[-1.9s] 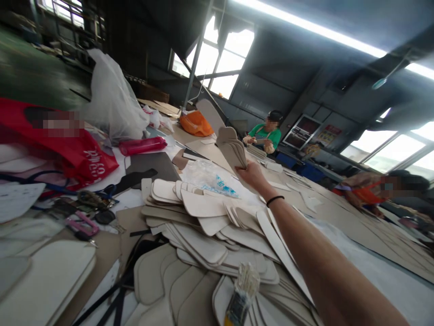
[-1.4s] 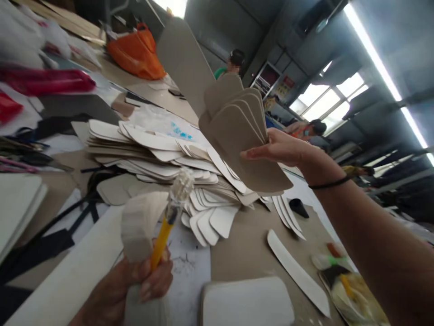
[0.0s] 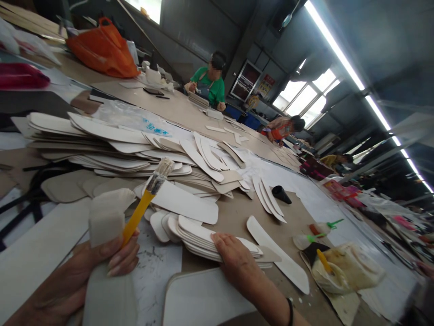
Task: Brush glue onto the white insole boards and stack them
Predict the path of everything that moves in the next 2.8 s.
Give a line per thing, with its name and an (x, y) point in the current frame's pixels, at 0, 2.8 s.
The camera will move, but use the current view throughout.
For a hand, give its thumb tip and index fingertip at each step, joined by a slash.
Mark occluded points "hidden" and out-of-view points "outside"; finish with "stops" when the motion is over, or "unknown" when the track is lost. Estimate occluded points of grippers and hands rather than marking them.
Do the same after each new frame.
stack of white insole boards: (216, 243) (203, 296)
yellow-handled glue brush: (144, 203) (173, 230)
left hand: (128, 237)/(125, 253) (152, 257)/(152, 255)
right hand: (228, 255)/(210, 238) outside/(211, 259)

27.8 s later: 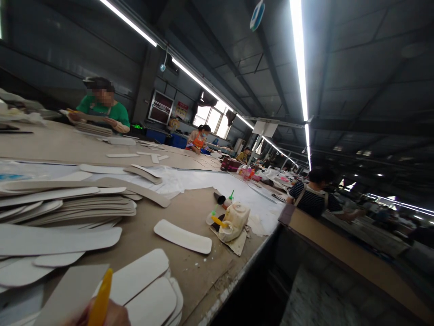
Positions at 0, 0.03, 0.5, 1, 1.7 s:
yellow-handled glue brush: hidden hidden (141, 262) (109, 271) (67, 304)
single thin white sheet: hidden hidden (108, 269) (89, 298) (84, 314)

